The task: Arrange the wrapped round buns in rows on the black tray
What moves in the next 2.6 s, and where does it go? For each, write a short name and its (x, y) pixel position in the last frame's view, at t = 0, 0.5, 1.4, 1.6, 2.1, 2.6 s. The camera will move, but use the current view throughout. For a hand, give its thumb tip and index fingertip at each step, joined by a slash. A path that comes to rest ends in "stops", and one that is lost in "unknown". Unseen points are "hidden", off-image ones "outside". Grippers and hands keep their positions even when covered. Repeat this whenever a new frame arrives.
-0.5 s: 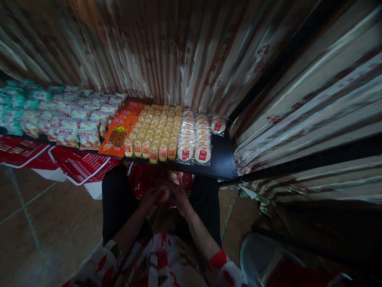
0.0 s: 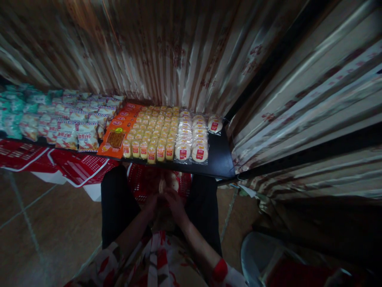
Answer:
wrapped round bun with red label: (162, 187) (161, 189) (188, 186) (194, 184) (207, 176) (218, 167)
left hand: (163, 196)/(165, 192) (166, 199)/(166, 196) (183, 191)/(179, 188) (187, 189)/(184, 185) (195, 180)/(198, 176) (206, 171)/(209, 165)
right hand: (165, 193)/(164, 191) (164, 197)/(162, 194) (198, 188)/(195, 185) (205, 187)/(201, 183) (217, 181)/(214, 177) (224, 173)/(224, 168)

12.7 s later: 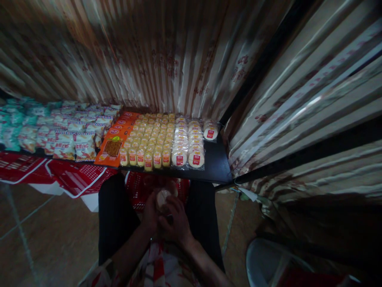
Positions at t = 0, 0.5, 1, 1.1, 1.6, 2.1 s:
wrapped round bun with red label: (163, 199) (170, 200) (186, 196) (189, 196) (200, 189) (207, 188)
left hand: (159, 190)/(165, 192) (167, 196)/(171, 194) (185, 192)/(184, 188) (188, 192)/(186, 188) (198, 191)/(194, 185) (203, 188)/(199, 183)
right hand: (163, 216)/(163, 207) (173, 210)/(171, 205) (184, 207)/(187, 197) (189, 206)/(189, 196) (205, 197)/(200, 192) (217, 191)/(211, 187)

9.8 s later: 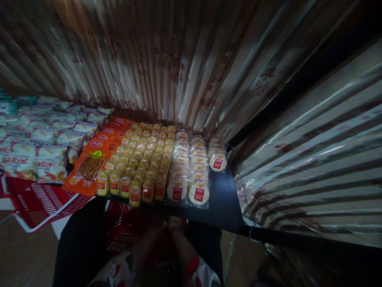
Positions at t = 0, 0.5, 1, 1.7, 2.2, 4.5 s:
wrapped round bun with red label: hidden hidden hidden (156, 231) (153, 245) (169, 263)

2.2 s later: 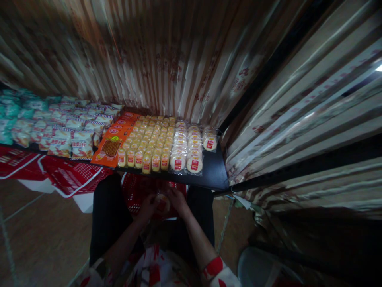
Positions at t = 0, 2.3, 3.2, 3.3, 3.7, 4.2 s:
wrapped round bun with red label: (162, 204) (175, 206) (199, 195) (201, 195) (207, 190) (212, 186)
right hand: (168, 190)/(164, 191) (178, 207)/(177, 200) (205, 199)/(203, 194) (208, 198)/(205, 194) (212, 193)/(210, 191) (218, 189)/(216, 186)

